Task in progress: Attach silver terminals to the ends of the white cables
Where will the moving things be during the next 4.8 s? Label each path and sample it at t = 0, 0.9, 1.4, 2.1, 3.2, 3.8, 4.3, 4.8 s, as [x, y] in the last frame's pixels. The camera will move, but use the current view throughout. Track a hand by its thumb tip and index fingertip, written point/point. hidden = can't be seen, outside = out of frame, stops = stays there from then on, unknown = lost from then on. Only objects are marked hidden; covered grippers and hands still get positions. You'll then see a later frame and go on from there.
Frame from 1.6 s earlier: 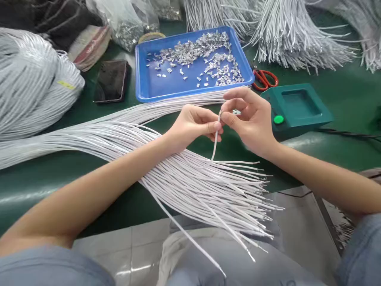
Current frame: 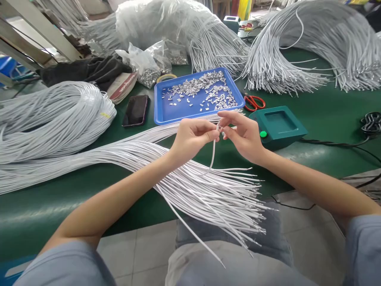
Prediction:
left hand: [222, 133]/[220, 139] [221, 136]/[219, 139] [217, 131]/[218, 134] [223, 141]/[220, 133] [221, 137]/[217, 128] [220, 137]/[219, 130] stops
right hand: [223, 127]/[215, 116] [221, 128]/[218, 134] [220, 125]/[218, 129] [240, 132]/[241, 134] [219, 134]/[216, 132] [231, 130]/[231, 131] [235, 134]/[236, 133] [235, 124]/[234, 121]

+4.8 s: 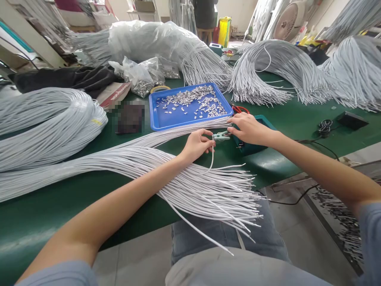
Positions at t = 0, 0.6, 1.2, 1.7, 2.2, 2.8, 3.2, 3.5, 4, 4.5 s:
white cable: hidden hidden hidden hidden hidden [195, 117] [241, 175] [207, 154] [209, 149] [210, 151]
left hand: [215, 141]/[213, 136] [219, 138]/[215, 128] unknown
right hand: [227, 128]/[225, 126] [241, 114]/[230, 113] [199, 149]/[196, 150] unknown

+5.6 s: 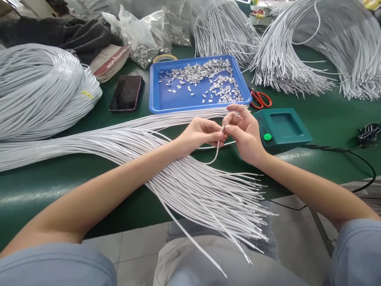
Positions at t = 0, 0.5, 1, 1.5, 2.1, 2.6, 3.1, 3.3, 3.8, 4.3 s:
left hand: [229, 137]/[225, 138] [229, 136]/[226, 138] [229, 137]/[224, 138] [230, 143]/[220, 140] [230, 145]/[218, 140] [230, 142]/[219, 138] [230, 140]/[221, 138] [231, 139]/[222, 139] [230, 138]/[224, 142] [229, 134]/[223, 138]
right hand: [225, 127]/[226, 112] [222, 126]/[226, 108] [223, 127]/[226, 115] [228, 121]/[226, 111] [221, 126]/[224, 111] [223, 127]/[223, 114] [221, 128]/[223, 117] [221, 127]/[224, 117] [223, 127]/[221, 112] [221, 124]/[220, 123]

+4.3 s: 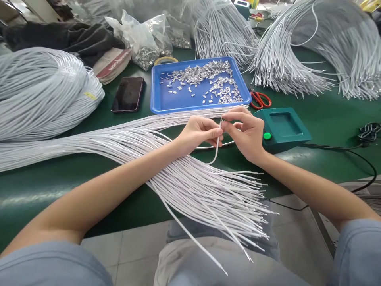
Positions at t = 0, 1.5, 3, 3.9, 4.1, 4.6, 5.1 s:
left hand: [229, 132]/[223, 136] [227, 130]/[225, 137] [231, 129]/[228, 136] [221, 135]/[222, 126] [223, 136]/[222, 128] [225, 137]/[221, 128] [220, 134]/[218, 125]
right hand: [222, 123]/[220, 121] [227, 122]/[233, 133] [231, 119]/[231, 127] [238, 131]/[242, 131] [238, 131]/[242, 131] [237, 132]/[240, 131] [250, 111]/[236, 111]

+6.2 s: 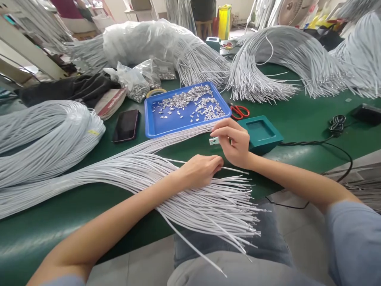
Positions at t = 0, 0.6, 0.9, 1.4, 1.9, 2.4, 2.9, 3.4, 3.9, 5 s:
left hand: [218, 169]/[219, 172] [209, 144]/[208, 144] [210, 147]/[210, 151] [209, 147]/[209, 149] [212, 150]/[211, 150] [213, 148]/[211, 147] [211, 144]/[210, 147] stops
right hand: [220, 134]/[210, 142] [210, 138]/[202, 131] [202, 142]/[202, 142] [210, 130]/[212, 128] [206, 141]/[208, 131] [210, 141]/[209, 132] [215, 139]/[206, 130] [213, 133]/[210, 130] [208, 139]/[211, 131] [208, 135]/[208, 125]

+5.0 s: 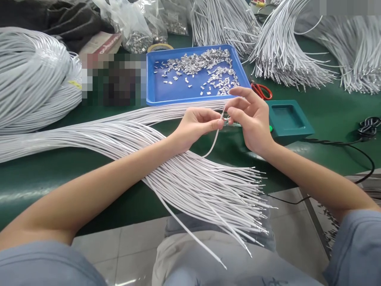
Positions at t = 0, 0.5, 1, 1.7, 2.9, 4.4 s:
right hand: [225, 110]/[228, 97] [223, 110]/[224, 98] [221, 114]/[217, 108] [220, 111]/[224, 117] [220, 116]/[217, 105] [219, 115]/[219, 103]

